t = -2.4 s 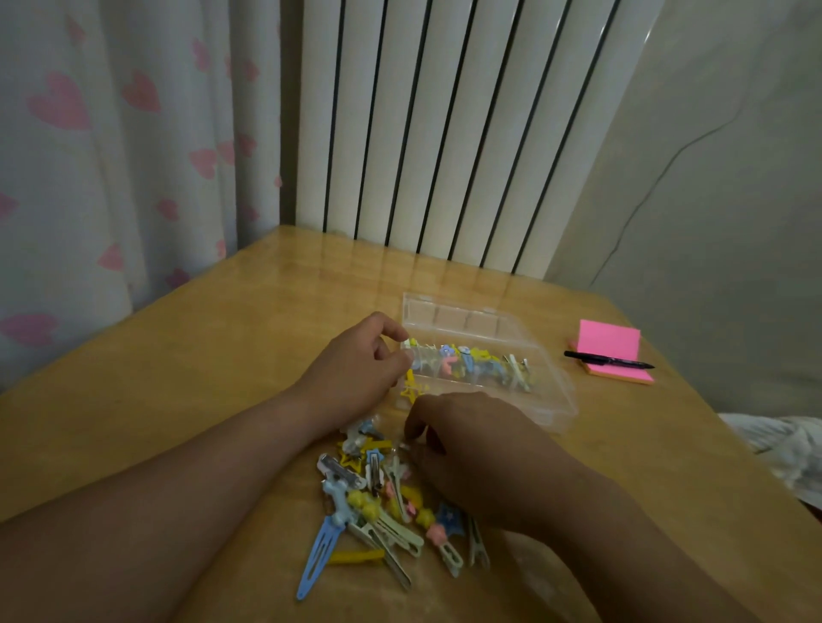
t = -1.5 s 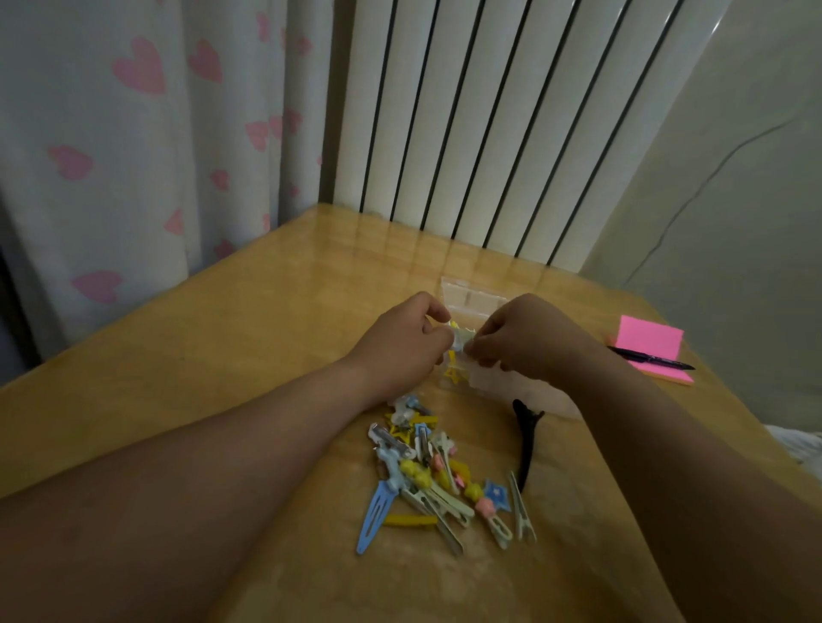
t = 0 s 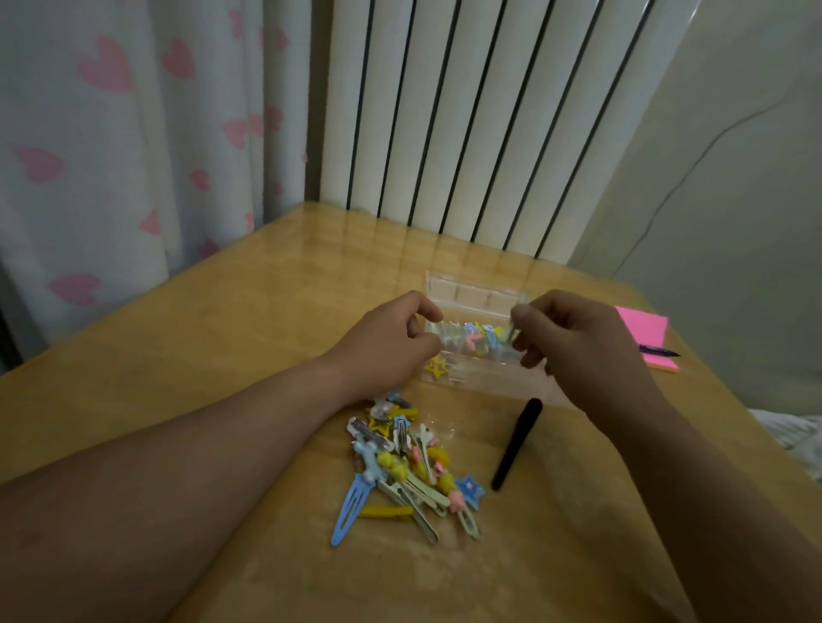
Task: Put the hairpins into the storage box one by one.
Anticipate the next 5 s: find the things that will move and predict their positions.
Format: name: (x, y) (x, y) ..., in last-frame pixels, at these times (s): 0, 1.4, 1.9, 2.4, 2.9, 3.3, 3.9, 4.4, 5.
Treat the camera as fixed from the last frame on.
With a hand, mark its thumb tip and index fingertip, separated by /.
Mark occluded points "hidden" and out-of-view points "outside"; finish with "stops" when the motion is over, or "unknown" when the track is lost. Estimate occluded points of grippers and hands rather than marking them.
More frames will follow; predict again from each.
pale green alligator hair clip: (514, 328) (541, 358) stops
pale green clip with white and pink charm: (424, 448) (424, 441) (468, 368) stops
pale green clip with yellow ornaments: (410, 479) (410, 479) (410, 479) (410, 479) (410, 479) (410, 479) (405, 464) (412, 476) (505, 361)
pale green clip with two yellow stars: hidden hidden hidden hidden hidden hidden hidden (381, 516) (390, 542)
right hand: (520, 307)/(515, 328) (421, 453)/(419, 426) (491, 346)/(502, 343) (499, 347)/(511, 360) (498, 343)/(504, 377) (481, 344)/(482, 364) (418, 489)/(428, 473) (422, 490)/(444, 483) (518, 365)/(500, 363)

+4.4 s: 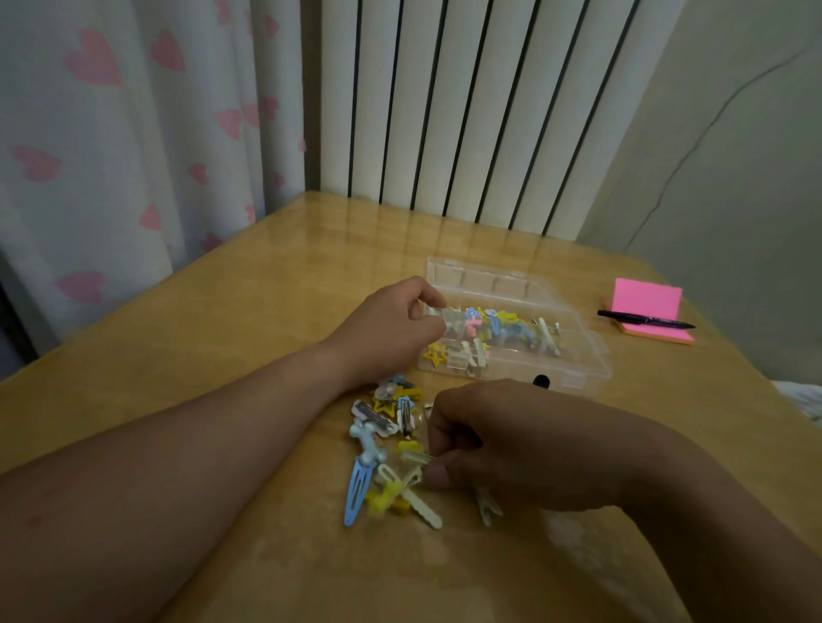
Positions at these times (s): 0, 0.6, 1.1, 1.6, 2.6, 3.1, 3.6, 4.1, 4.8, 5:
pale green clip with yellow ornaments: (419, 456) (511, 339) (503, 344) (495, 349) (488, 353) stops
pale green clip with two yellow stars: (389, 496) (400, 521) (400, 521) (400, 521) (398, 523) (507, 314) (515, 346) (514, 354) (503, 360) (495, 360)
right hand: (428, 469)/(450, 462) (524, 343)/(506, 342) (503, 317)/(514, 371) (489, 310)/(491, 356) (396, 504)/(415, 475) (527, 308)/(540, 298) (520, 338)/(535, 342) (509, 328)/(518, 352) (519, 317)/(508, 336) (512, 307)/(505, 313)

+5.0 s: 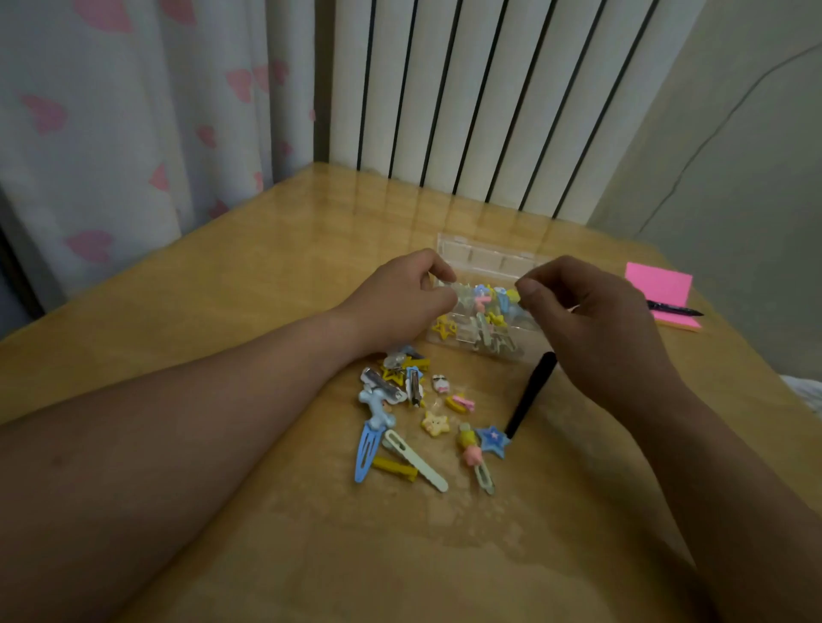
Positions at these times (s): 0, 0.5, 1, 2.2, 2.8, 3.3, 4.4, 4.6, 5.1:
flat pale green scalloped hair clip: (416, 461) (400, 443) (418, 352) (502, 326) stops
yellow bar hair clip: (396, 468) (396, 468) (396, 468) (396, 468) (382, 449) (509, 267) (458, 314) stops
small silver metal hair clip: (414, 387) (414, 387) (414, 387) (414, 387) (414, 387) (414, 387) (421, 389) (430, 391) (546, 287)
right hand: (526, 281)/(518, 288) (395, 455)/(426, 442) (420, 366)/(436, 378) (522, 292)/(520, 297) (389, 468)/(412, 435) (516, 281)/(515, 291) (428, 397)/(404, 382) (427, 404)/(418, 383) (547, 296)/(556, 295)

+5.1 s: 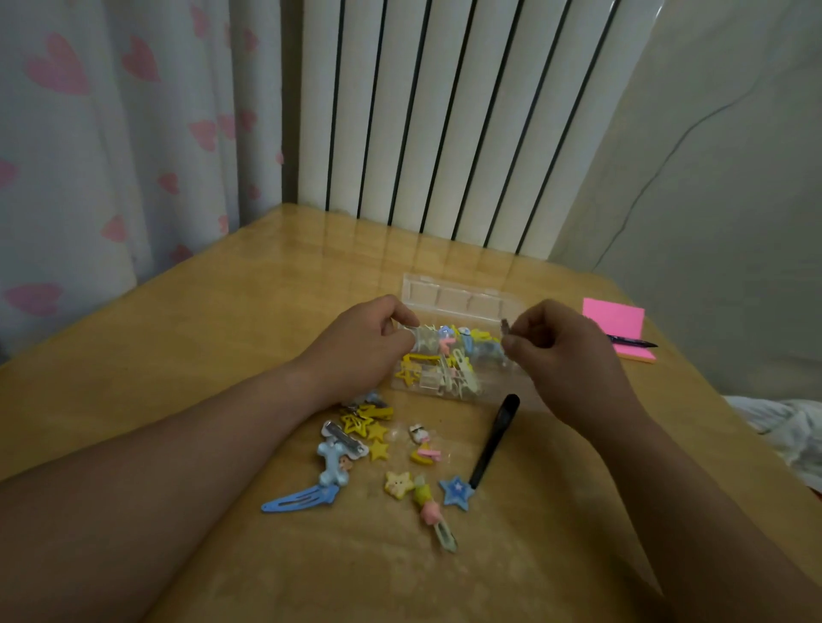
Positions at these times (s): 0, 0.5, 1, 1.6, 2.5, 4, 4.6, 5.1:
small silver metal hair clip: (506, 329) (483, 365) hidden hidden hidden hidden (483, 373) (483, 373)
small pink and yellow hair clip: (425, 455) (425, 455) (425, 455) (424, 442) hidden (503, 392) stops
small yellow star hair clip: (378, 451) (378, 451) (378, 451) (378, 451) (378, 451) hidden (525, 328) hidden
right hand: (507, 338)/(515, 338) (483, 351)/(493, 372) (454, 349)/(458, 369) (424, 430)/(406, 410) (434, 378)/(431, 385) (388, 423)/(372, 413) (532, 323)/(530, 322) (530, 318)/(520, 319)

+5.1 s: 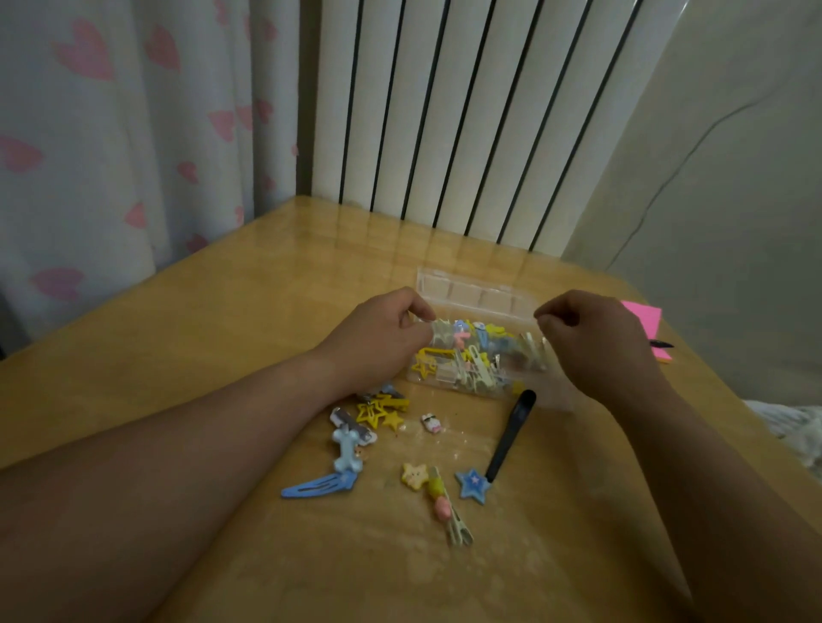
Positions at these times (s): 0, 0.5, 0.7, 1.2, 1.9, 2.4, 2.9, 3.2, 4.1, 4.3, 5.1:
small yellow star hair clip: (393, 420) (393, 420) (389, 423) hidden hidden (533, 327) hidden hidden hidden hidden hidden
small white cartoon hair clip: (432, 423) (432, 423) (432, 423) (432, 423) (432, 423) (432, 423) (432, 423) (428, 422) (546, 334) (535, 347) (535, 347)
right hand: (548, 314)/(537, 315) (411, 412)/(398, 407) (399, 422)/(383, 416) (416, 420)/(400, 418) (399, 421)/(381, 396) (535, 321)/(533, 323) (479, 344)/(469, 348) (420, 413)/(431, 408) (552, 332)/(547, 335) (551, 325)/(548, 331) (402, 395)/(394, 388)

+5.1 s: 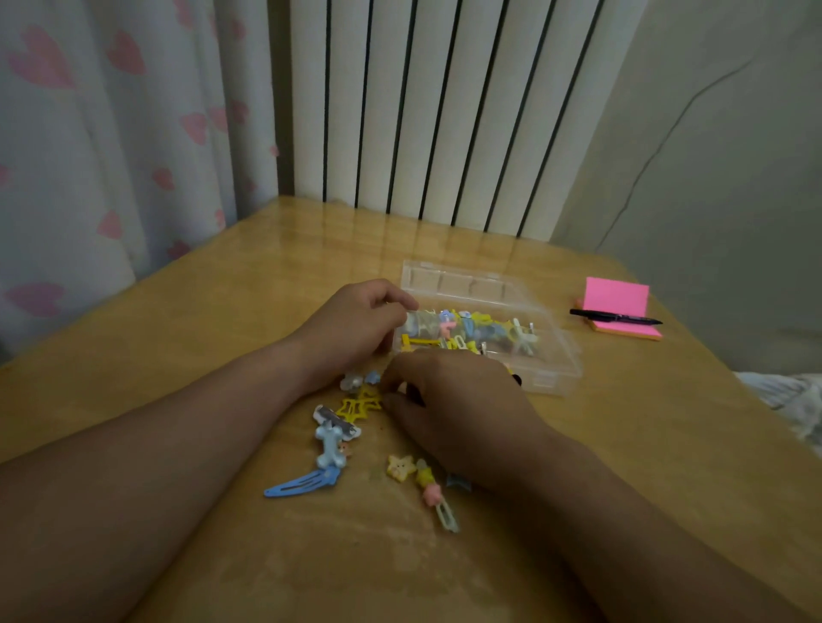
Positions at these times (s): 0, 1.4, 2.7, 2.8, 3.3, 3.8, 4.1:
yellow open-star hair clip: (374, 401) (505, 353) hidden hidden hidden hidden hidden
cream smiling star hair clip: (401, 468) (401, 468) (423, 376) (484, 314) (504, 348) (500, 358) hidden
right hand: (385, 389)/(378, 382) (507, 322)/(520, 363) (427, 389)/(422, 376) (493, 315)/(487, 309) (510, 336)/(506, 333) (502, 316)/(497, 325) (447, 438)/(445, 428)

